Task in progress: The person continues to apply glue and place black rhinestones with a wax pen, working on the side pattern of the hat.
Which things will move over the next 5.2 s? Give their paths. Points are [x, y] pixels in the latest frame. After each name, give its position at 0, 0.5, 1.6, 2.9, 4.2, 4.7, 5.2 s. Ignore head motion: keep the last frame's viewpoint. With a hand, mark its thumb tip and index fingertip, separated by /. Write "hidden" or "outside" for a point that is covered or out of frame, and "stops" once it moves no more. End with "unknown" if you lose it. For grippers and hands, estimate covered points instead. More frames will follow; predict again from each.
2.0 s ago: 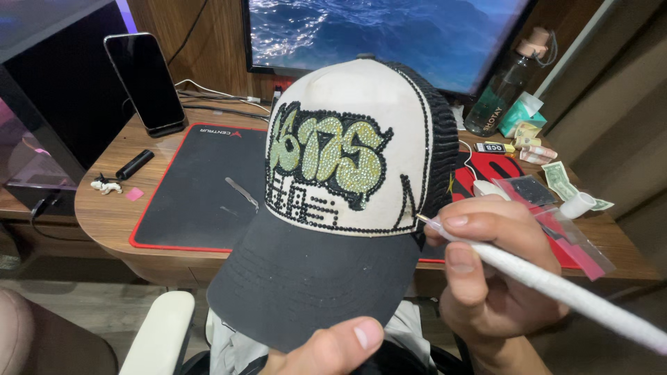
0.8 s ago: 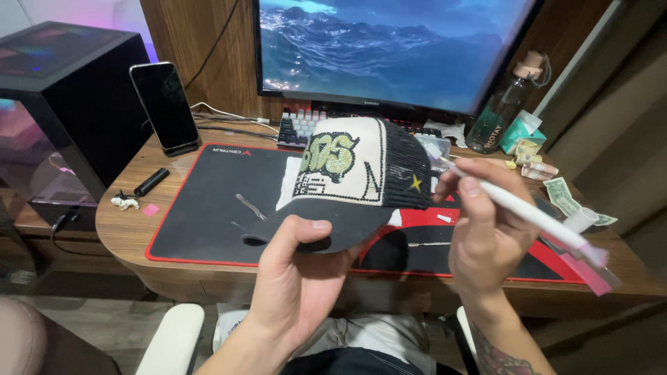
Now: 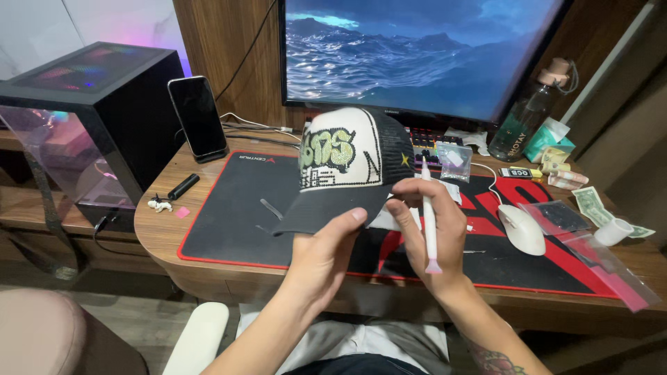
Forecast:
black and white rhinestone trucker cap: [346, 171] [348, 175] [339, 170] [314, 161] [302, 147] [323, 147] [320, 149]
white wax pen with pink end: [429, 217] [420, 232] [392, 272] [453, 207] [420, 195] [418, 198] [402, 174]
left hand: [361, 214]/[352, 188] [336, 193]/[347, 182] [354, 209]/[343, 225] [343, 192]/[326, 172] [280, 174]/[288, 149] [265, 174]/[291, 161] [266, 174]/[292, 155]
right hand: [391, 202]/[399, 191] [382, 213]/[389, 195] [373, 258]/[373, 253] [425, 183]/[426, 176] [388, 201]/[388, 196] [389, 201]/[389, 199] [375, 193]/[376, 193]

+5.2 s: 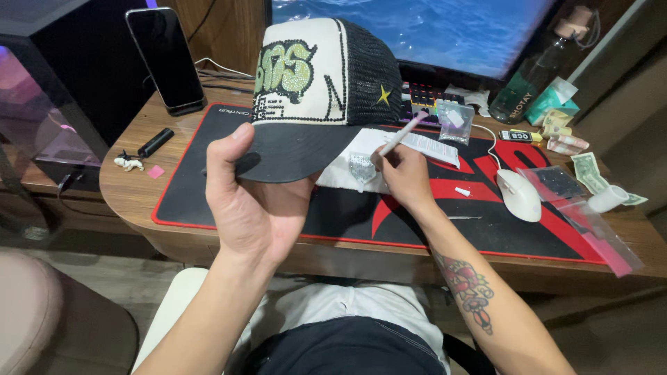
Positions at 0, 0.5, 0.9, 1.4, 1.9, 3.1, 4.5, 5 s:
black and white rhinestone trucker cap: [313, 100] [313, 103] [314, 104] [309, 107] [336, 136] [375, 164] stops
white wax pen with pink end: [400, 134] [391, 138] [391, 138] [421, 131] [544, 147] [577, 249] stops
left hand: [245, 130]/[279, 108] [252, 131]/[278, 116] [255, 132]/[279, 119] [268, 136]/[292, 111] [336, 183]/[344, 174] [364, 256]/[345, 170] stops
right hand: [370, 155]/[370, 154] [364, 157]/[364, 159] [363, 157]/[364, 158] [389, 144]/[386, 144] [469, 159]/[462, 152] [463, 198]/[466, 192] stops

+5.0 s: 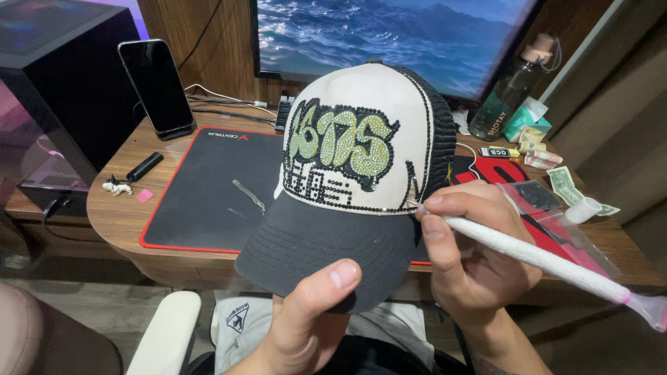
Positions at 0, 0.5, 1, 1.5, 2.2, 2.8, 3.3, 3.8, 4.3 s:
black and white rhinestone trucker cap: [352, 185] [351, 185] [355, 182] [282, 129] [282, 126] [288, 130] [286, 135] [352, 176] [349, 183]
white wax pen with pink end: [542, 259] [539, 257] [549, 235] [421, 155] [380, 151] [376, 154] [452, 139] [526, 193] [533, 216]
left hand: [345, 271]/[327, 192] [345, 271]/[326, 187] [329, 246]/[326, 184] [233, 164]/[257, 128] [231, 161]/[257, 126] [241, 162]/[263, 125] [253, 168]/[266, 131] [319, 221]/[332, 178] [331, 250]/[316, 178]
right hand: [436, 214]/[436, 208] [433, 212]/[432, 206] [447, 206]/[450, 200] [382, 162]/[380, 164] [354, 167]/[354, 170] [352, 169]/[352, 172] [409, 147]/[407, 148] [441, 189]/[439, 188] [436, 196]/[438, 196]

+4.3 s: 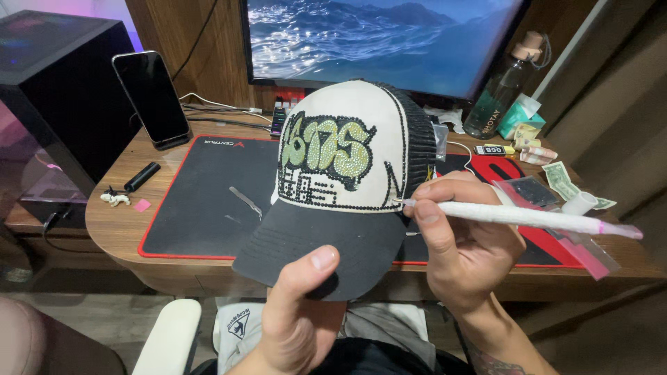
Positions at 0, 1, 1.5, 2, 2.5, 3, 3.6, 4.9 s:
black and white rhinestone trucker cap: [339, 190] [339, 190] [338, 190] [339, 189] [353, 174] [249, 123] [247, 121] [328, 165]
white wax pen with pink end: [521, 217] [520, 218] [520, 219] [519, 215] [536, 180] [392, 158] [379, 157] [491, 169]
left hand: [322, 257]/[306, 186] [325, 260]/[305, 190] [324, 260]/[305, 190] [324, 257]/[307, 188] [288, 206]/[313, 179] [187, 162]/[209, 137] [181, 161]/[207, 137] [294, 200]/[316, 179]
right hand: [425, 200]/[428, 199] [424, 202]/[427, 199] [424, 203]/[427, 200] [424, 199]/[427, 197] [468, 178]/[464, 180] [358, 174]/[358, 174] [355, 175]/[355, 176] [431, 175]/[431, 176]

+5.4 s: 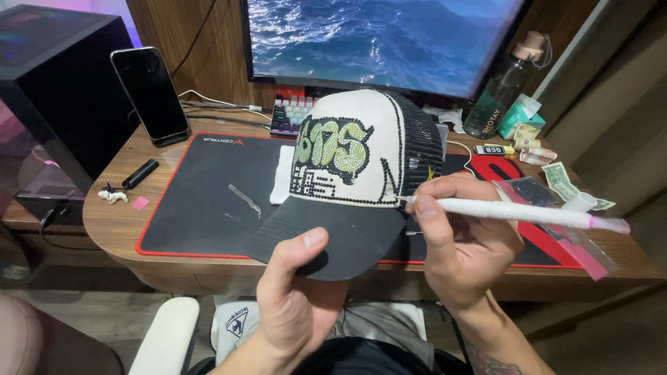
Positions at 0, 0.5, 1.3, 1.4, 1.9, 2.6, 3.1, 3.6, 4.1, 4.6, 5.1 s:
black and white rhinestone trucker cap: [349, 184] [350, 186] [348, 186] [348, 186] [348, 186] [348, 186] [347, 186] [354, 181] [360, 179] [331, 164] [263, 133]
white wax pen with pink end: [516, 211] [517, 217] [514, 218] [514, 219] [514, 224] [511, 226] [512, 220] [526, 209] [544, 183] [504, 148] [380, 159]
left hand: [316, 236]/[323, 188] [320, 245]/[325, 187] [320, 247]/[321, 187] [321, 247]/[319, 186] [322, 247]/[319, 186] [321, 247]/[320, 187] [318, 242]/[325, 189] [304, 223]/[325, 185] [281, 194]/[317, 166] [260, 178]/[299, 155] [216, 169]/[240, 125]
right hand: [426, 197]/[429, 194] [428, 200]/[434, 196] [425, 198]/[430, 195] [424, 199]/[430, 196] [424, 201]/[429, 199] [422, 201]/[427, 200] [424, 198]/[429, 197] [437, 194]/[445, 193] [471, 180]/[471, 180] [471, 135]/[471, 141] [353, 174]/[355, 176]

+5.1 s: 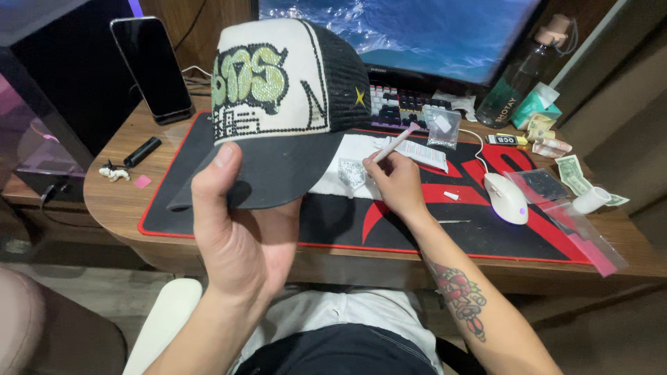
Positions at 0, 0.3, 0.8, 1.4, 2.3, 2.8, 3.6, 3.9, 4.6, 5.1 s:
black and white rhinestone trucker cap: [276, 112] [277, 112] [285, 117] [291, 118] [343, 153] [360, 171] [363, 174] [364, 175] [361, 175] [369, 161]
white wax pen with pink end: [392, 146] [393, 143] [388, 145] [384, 147] [560, 139] [559, 207] [572, 237] [570, 242] [565, 244] [590, 187]
left hand: [225, 150]/[251, 104] [227, 151]/[252, 103] [234, 153]/[263, 106] [242, 153]/[268, 114] [294, 188]/[323, 157] [316, 231]/[306, 160] [319, 240]/[311, 171] [322, 245]/[313, 167] [318, 241]/[314, 169] [291, 197]/[327, 164]
right hand: [363, 160]/[364, 162] [367, 159]/[367, 161] [361, 162]/[362, 164] [358, 164]/[360, 166] [502, 149]/[491, 157] [456, 191]/[464, 187] [462, 202]/[469, 197] [460, 203]/[468, 199] [457, 204]/[466, 200] [522, 176]/[513, 178]

